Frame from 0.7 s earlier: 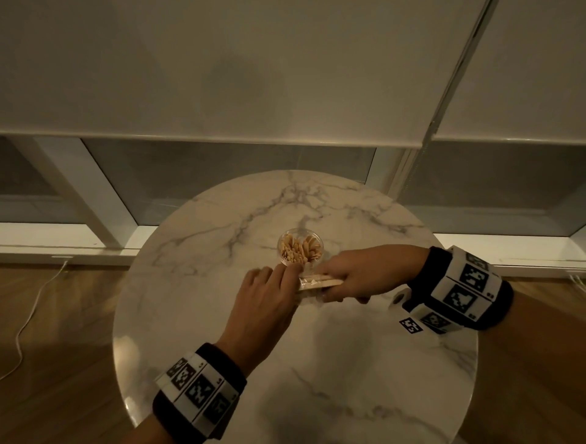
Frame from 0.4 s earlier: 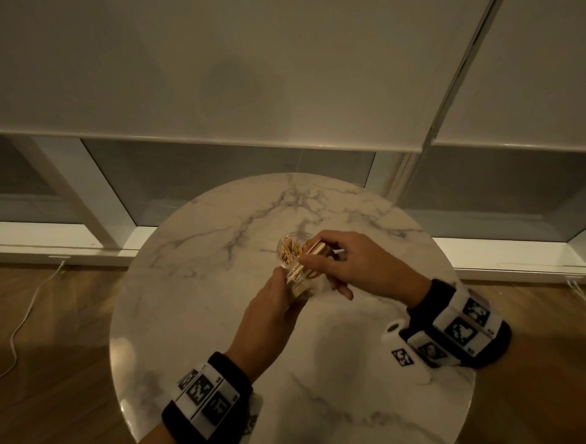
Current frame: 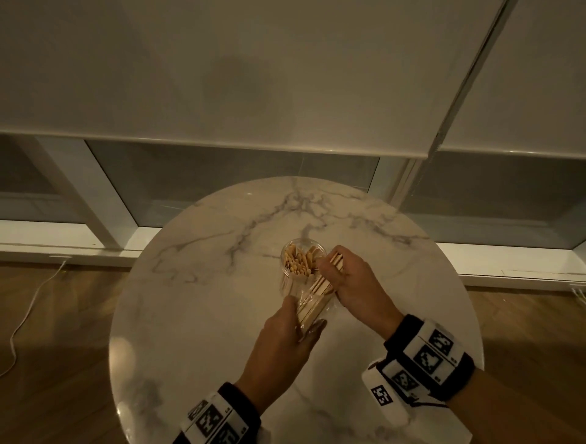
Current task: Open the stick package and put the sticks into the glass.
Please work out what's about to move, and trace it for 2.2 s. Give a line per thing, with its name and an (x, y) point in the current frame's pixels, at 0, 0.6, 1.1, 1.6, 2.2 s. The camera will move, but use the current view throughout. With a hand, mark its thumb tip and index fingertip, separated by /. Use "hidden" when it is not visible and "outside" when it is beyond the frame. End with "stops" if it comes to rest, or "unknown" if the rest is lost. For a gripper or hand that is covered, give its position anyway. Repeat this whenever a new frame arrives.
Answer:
bundle of wooden sticks: (320, 293) (332, 239) (303, 237) (308, 248) hidden
clear plastic wrapper: (311, 309) (288, 299) (268, 321) (250, 328) (244, 338)
left hand: (327, 320)/(315, 301) (298, 317)/(284, 298) (286, 331)/(264, 300) (232, 342)/(229, 308) (250, 347)/(228, 311)
right hand: (316, 258)/(322, 271) (343, 213)/(347, 226) (296, 222)/(304, 222) (306, 237)/(310, 238) (302, 254)/(296, 251)

